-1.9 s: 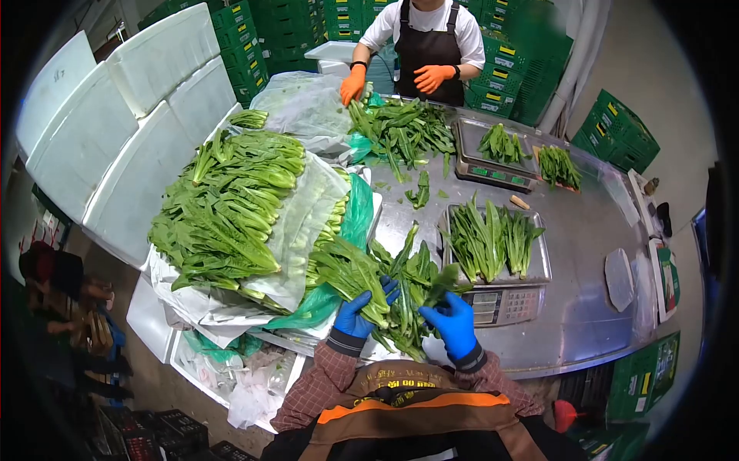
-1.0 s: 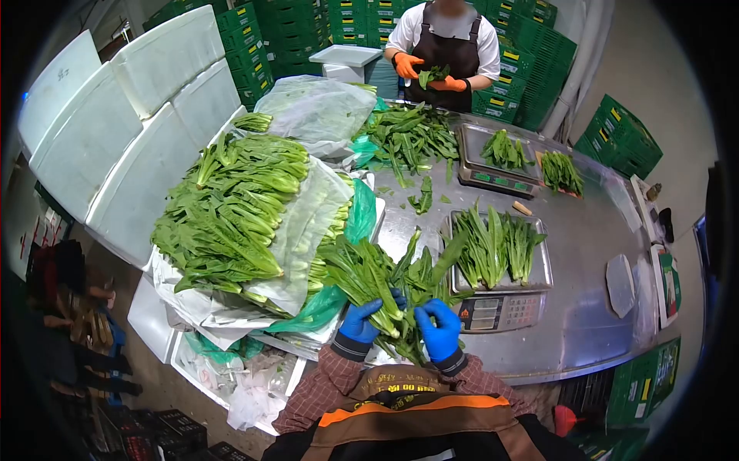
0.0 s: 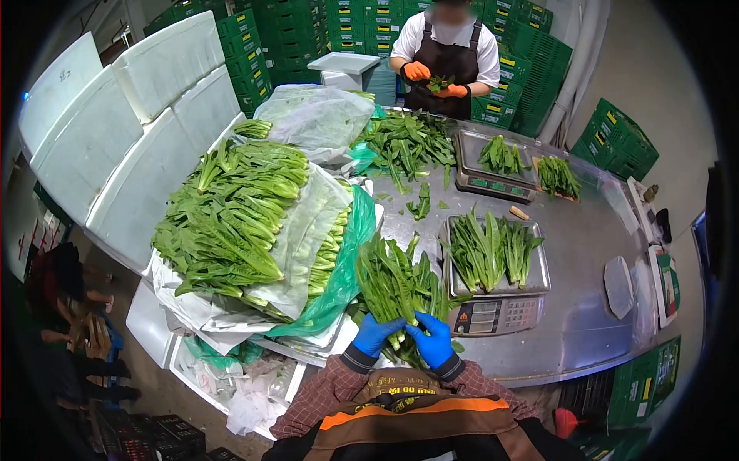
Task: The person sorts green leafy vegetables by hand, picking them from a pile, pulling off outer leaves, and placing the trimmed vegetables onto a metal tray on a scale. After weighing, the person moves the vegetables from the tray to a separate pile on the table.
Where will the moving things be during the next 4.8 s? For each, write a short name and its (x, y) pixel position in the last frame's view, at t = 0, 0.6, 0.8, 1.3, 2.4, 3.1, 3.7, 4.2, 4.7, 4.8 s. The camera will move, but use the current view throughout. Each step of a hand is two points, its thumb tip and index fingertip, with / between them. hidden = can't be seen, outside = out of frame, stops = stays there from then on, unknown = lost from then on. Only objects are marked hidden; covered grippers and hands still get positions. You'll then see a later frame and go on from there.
bunch of green lettuce: (387, 288) (378, 291) (382, 288) (374, 286) (374, 283) (383, 275) (379, 285) (367, 278) stops
left hand: (400, 320)/(398, 302) (391, 310)/(390, 294) (394, 313)/(392, 294) (383, 305)/(382, 289) (387, 304)/(379, 286) (388, 304)/(379, 289) (393, 313)/(384, 294) (377, 299)/(376, 286) (390, 305)/(382, 281) (396, 309)/(388, 282)
right hand: (406, 329)/(413, 313) (405, 329)/(409, 325) (405, 329)/(409, 325) (400, 331)/(406, 322) (396, 318)/(404, 314) (409, 311)/(412, 305) (404, 316)/(408, 316) (423, 323)/(429, 318) (399, 317)/(407, 294) (399, 320)/(407, 295)

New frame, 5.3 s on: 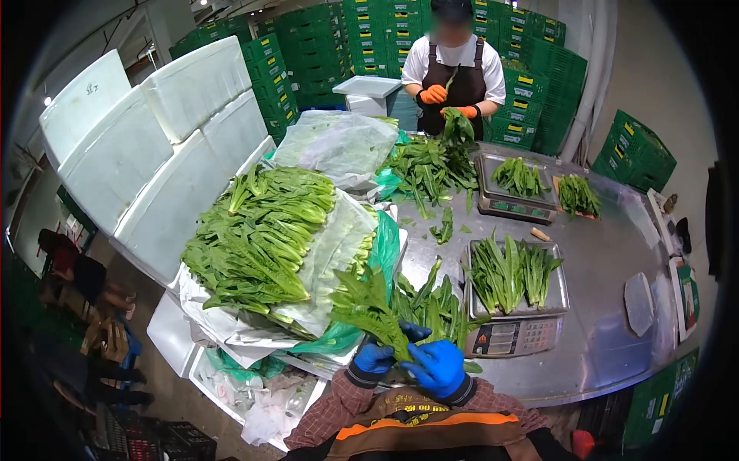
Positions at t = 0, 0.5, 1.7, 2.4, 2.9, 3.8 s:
bunch of green lettuce: (372, 311) (396, 328) (385, 314) (405, 294) (416, 303) (547, 266)
left hand: (393, 352)/(410, 323) (404, 370)/(412, 340) (378, 318)/(392, 313) (413, 320)/(408, 301) (421, 320)/(417, 301) (463, 347)/(469, 330)
right hand: (410, 361)/(413, 345) (413, 310)/(414, 299) (480, 300)/(473, 298) (404, 342)/(418, 319) (416, 347)/(436, 323) (550, 291)/(553, 283)

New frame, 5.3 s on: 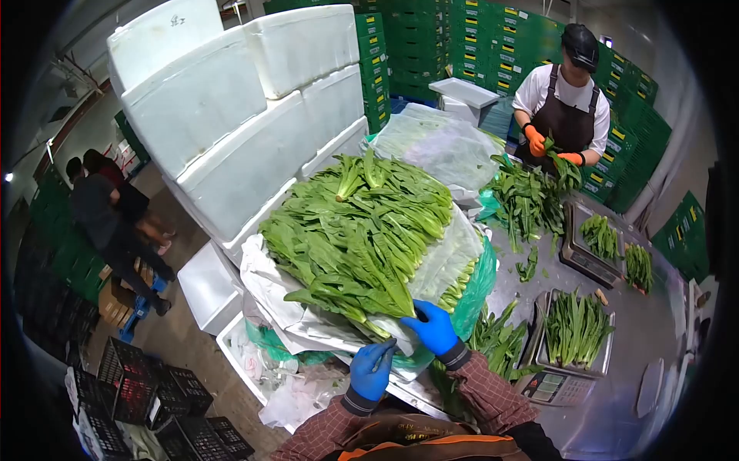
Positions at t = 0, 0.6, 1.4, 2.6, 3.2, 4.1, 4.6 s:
green lettuce head: (383, 280) (465, 303) (515, 336) (500, 339) (594, 321) hidden hidden
left hand: (388, 351)/(393, 342) (459, 347)/(458, 332) (492, 361)/(494, 355) (497, 366)/(501, 354) (497, 369)/(497, 363) (432, 366)/(439, 368) (379, 364)/(387, 361)
right hand: (403, 321)/(409, 304) (469, 354)/(470, 352) (505, 367)/(500, 362) (503, 380)/(511, 371) (583, 348)/(587, 345) (462, 366)/(464, 354) (391, 324)/(407, 297)

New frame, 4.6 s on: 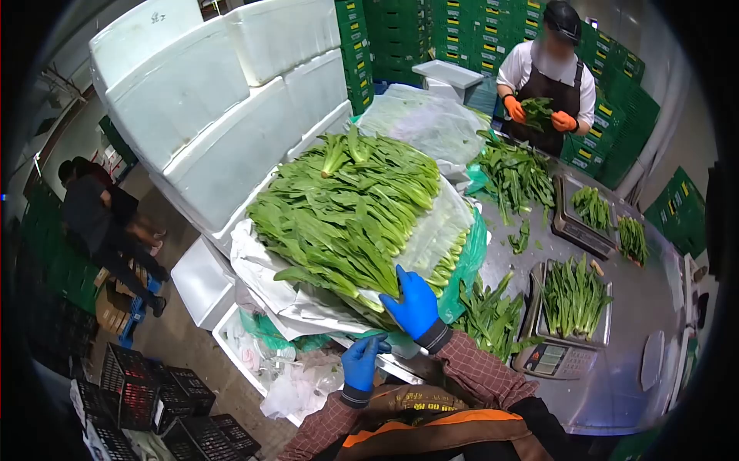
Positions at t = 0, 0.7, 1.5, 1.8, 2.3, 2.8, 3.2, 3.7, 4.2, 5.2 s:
bunch of green lettuce: (375, 265) (429, 289) (480, 303) (485, 299) (477, 299) (434, 290) (421, 267) (413, 248) (401, 243) (449, 261)
left hand: (375, 340)/(383, 336) (427, 314)/(433, 308) (480, 328)/(483, 320) (481, 335)/(480, 326) (470, 322)/(476, 315) (458, 310)/(458, 300) (437, 292)/(438, 281) (439, 274)/(442, 268) (425, 267)/(424, 261) (458, 295)/(455, 281)
right hand: (385, 297)/(399, 267) (453, 327)/(454, 321) (493, 337)/(490, 330) (487, 342)/(492, 334) (499, 339)/(503, 334) (502, 322)/(499, 328) (450, 297)/(450, 294) (476, 255)/(480, 251) (425, 212)/(430, 190) (475, 306)/(484, 285)

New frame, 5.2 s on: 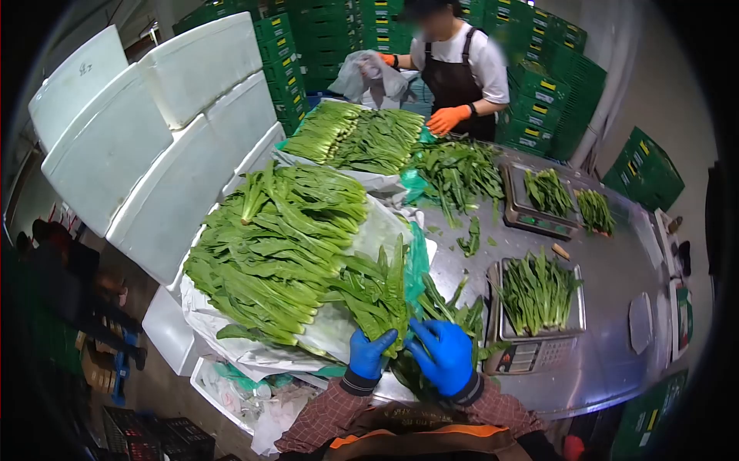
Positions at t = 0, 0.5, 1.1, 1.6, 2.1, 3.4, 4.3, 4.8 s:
bunch of green lettuce: (376, 300) (388, 320) (408, 327) (408, 339) (414, 348) (408, 312) (397, 312) (416, 316)
left hand: (394, 332)/(391, 315) (396, 354)/(399, 337) (405, 364)/(411, 343) (406, 371)/(406, 351) (388, 352)/(408, 345) (409, 340)/(410, 324) (398, 334)/(405, 318) (410, 333)/(416, 318)
right hand: (412, 345)/(416, 323) (411, 365)/(413, 357) (463, 326)/(466, 308) (437, 324)/(432, 310) (446, 325)/(443, 317) (425, 356)/(433, 353) (432, 355)/(436, 353) (443, 355)/(450, 354)

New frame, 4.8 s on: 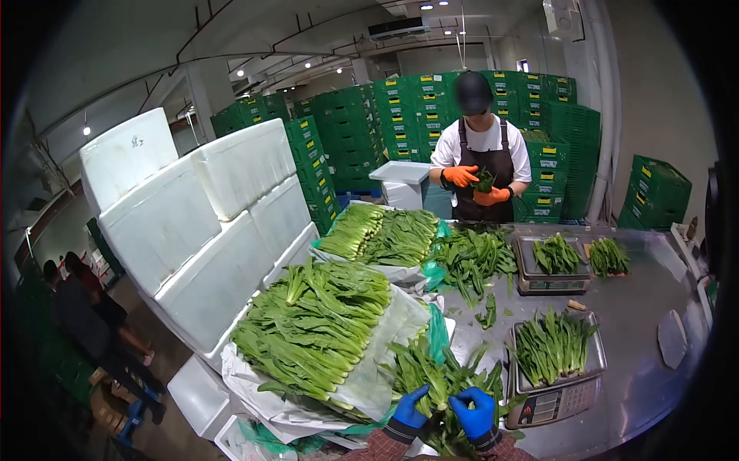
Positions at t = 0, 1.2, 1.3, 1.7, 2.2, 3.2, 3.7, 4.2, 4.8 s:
bunch of green lettuce: (430, 372) (425, 380) (427, 378) (420, 383) (415, 385) (433, 394) (430, 386) (477, 382) (581, 331)
left hand: (426, 388)/(431, 377) (427, 395)/(432, 380) (434, 397)/(440, 382) (430, 398)/(430, 388) (424, 395)/(426, 386) (432, 418)/(431, 403) (432, 412)/(428, 396) (473, 423)/(461, 393) (492, 418)/(492, 409)
right hand: (452, 400)/(459, 399) (454, 409)/(458, 399) (445, 407)/(445, 399) (441, 410)/(450, 402) (461, 405)/(466, 401) (435, 391)/(438, 383) (451, 405)/(457, 391) (468, 395)/(476, 382) (579, 336)/(596, 321)

